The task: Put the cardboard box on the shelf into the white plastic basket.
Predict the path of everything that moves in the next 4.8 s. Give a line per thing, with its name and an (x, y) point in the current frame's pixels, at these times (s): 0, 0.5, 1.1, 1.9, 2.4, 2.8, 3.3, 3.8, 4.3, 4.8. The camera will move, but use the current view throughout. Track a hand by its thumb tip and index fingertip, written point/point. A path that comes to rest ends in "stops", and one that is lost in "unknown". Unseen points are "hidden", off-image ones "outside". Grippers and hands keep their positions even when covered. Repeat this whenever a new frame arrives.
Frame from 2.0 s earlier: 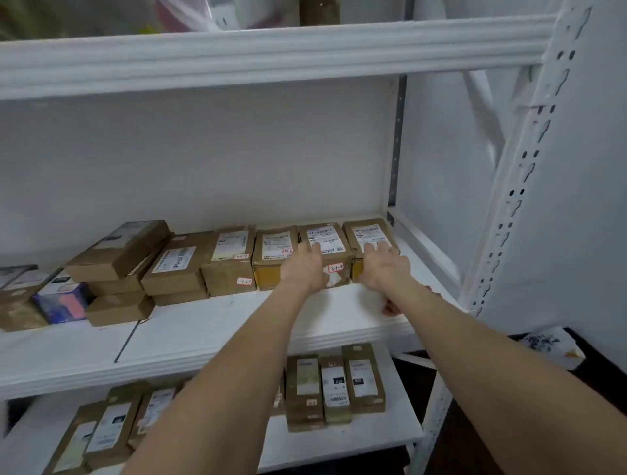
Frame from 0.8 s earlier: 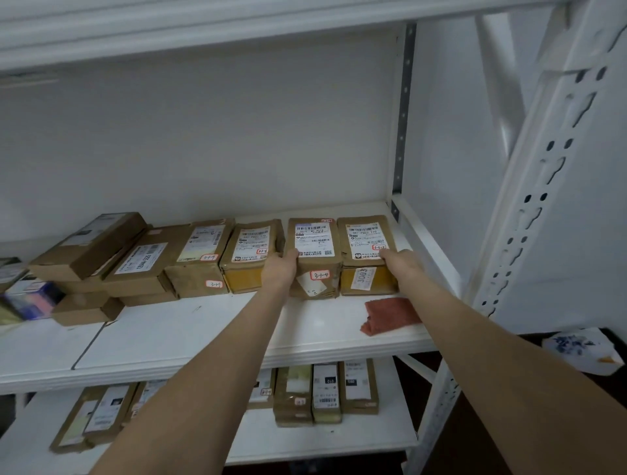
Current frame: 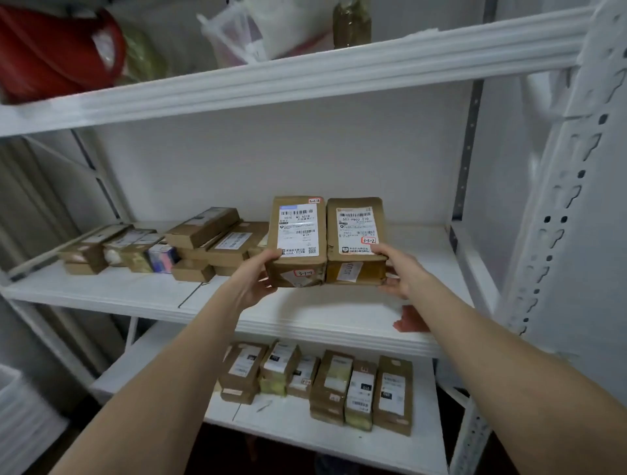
cardboard box with blue-marked shipping label: (298, 238) (143, 294) outside outside outside outside outside outside outside outside
cardboard box with yellow end and white sticker: (356, 237) (232, 279) outside outside outside outside outside outside outside outside
left hand: (284, 254)/(282, 257) (131, 322)/(134, 317) outside outside outside outside outside outside outside outside
right hand: (368, 250)/(374, 256) (251, 295)/(256, 290) outside outside outside outside outside outside outside outside

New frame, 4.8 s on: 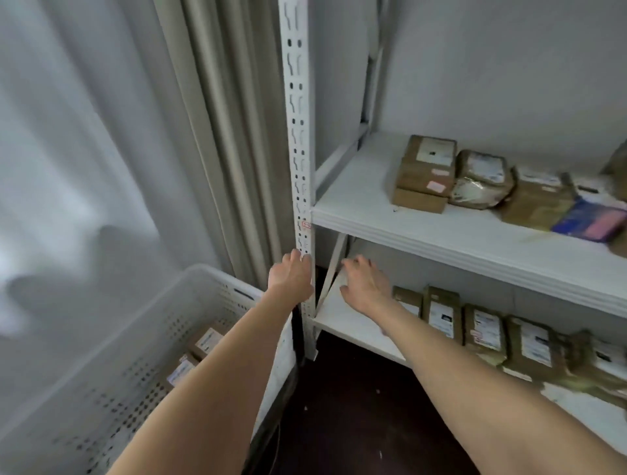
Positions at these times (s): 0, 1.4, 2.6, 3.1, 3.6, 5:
taped cardboard box with yellowish label: outside outside outside outside outside (225, 442)
worn cardboard box with yellow end: hidden outside outside outside outside (292, 349)
left hand: (306, 281)/(305, 259) outside outside outside outside outside/(180, 467)
right hand: (344, 282)/(344, 261) outside outside outside outside (304, 339)/(303, 337)

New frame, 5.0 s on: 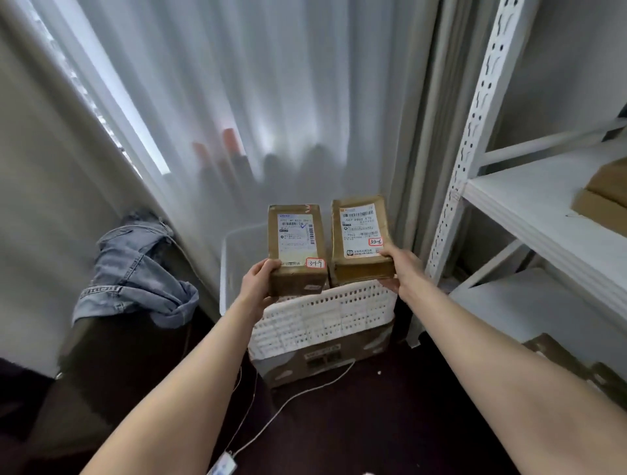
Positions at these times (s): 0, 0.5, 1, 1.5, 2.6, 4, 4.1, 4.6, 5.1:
taped cardboard box with yellowish label: (297, 247) (256, 240) (259, 254) (269, 273) (257, 263) stops
worn cardboard box with yellow end: (361, 237) (300, 237) (295, 268) (301, 282) (308, 291) stops
left hand: (278, 262)/(277, 261) (244, 249)/(243, 252) (247, 258)/(246, 263) (258, 280)/(256, 283) (302, 226)/(305, 215) outside outside outside outside
right hand: (378, 249)/(379, 251) (306, 236)/(311, 237) (297, 262)/(301, 266) (306, 275)/(308, 275) (325, 229)/(334, 217) unknown

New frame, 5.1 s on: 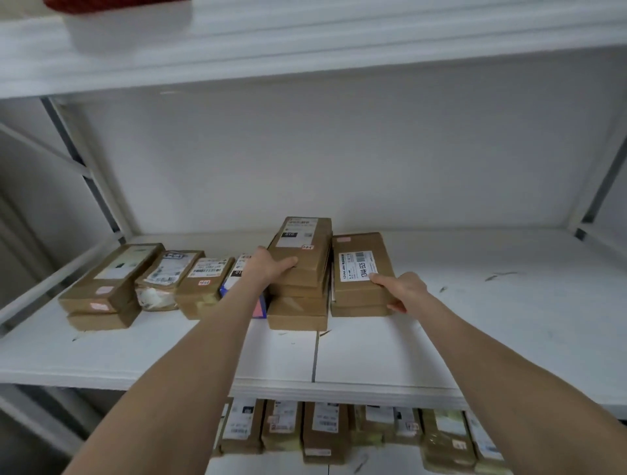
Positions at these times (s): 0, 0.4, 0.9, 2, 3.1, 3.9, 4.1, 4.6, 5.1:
flat cardboard box with 010 label: (299, 249) (304, 251) (287, 261) outside outside hidden hidden hidden hidden
flat cardboard box with 12V4A barcode label: (361, 265) (380, 243) (357, 256) outside outside outside outside outside outside
left hand: (296, 257)/(270, 255) (311, 271)/(280, 267) (271, 296)/(263, 297) outside outside outside outside outside outside
right hand: (367, 274)/(386, 287) (393, 258)/(400, 274) (380, 282)/(382, 287) outside outside outside outside outside outside

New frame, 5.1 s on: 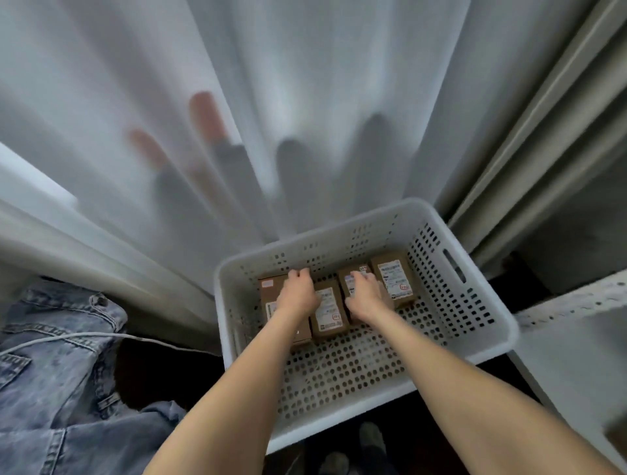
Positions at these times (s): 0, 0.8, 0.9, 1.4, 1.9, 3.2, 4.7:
left hand: (317, 292)/(305, 270) outside outside unknown
right hand: (349, 295)/(354, 269) outside outside unknown

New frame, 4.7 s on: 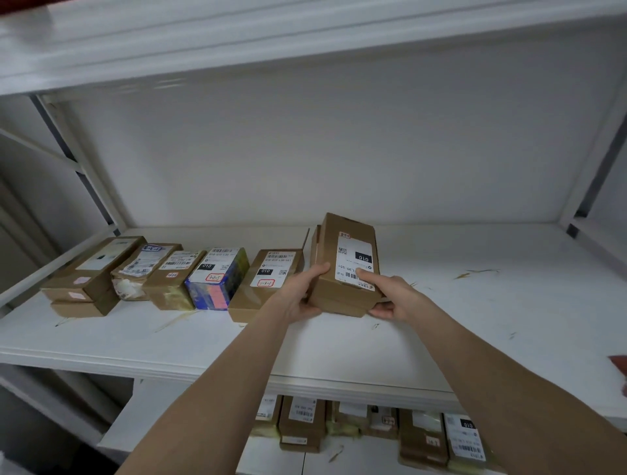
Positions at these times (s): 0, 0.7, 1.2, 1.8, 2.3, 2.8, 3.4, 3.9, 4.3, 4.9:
flat cardboard box with inverted 010 label: (348, 260) (278, 270) (57, 390) outside outside outside outside outside outside outside
flat cardboard box with white label and red sticker: (317, 264) (204, 294) outside outside outside outside outside outside outside outside
left hand: (334, 267)/(327, 275) (195, 324)/(193, 331) outside outside outside outside outside outside outside outside
right hand: (352, 273)/(361, 285) (294, 292)/(295, 297) (93, 411)/(96, 411) outside outside outside outside outside outside outside

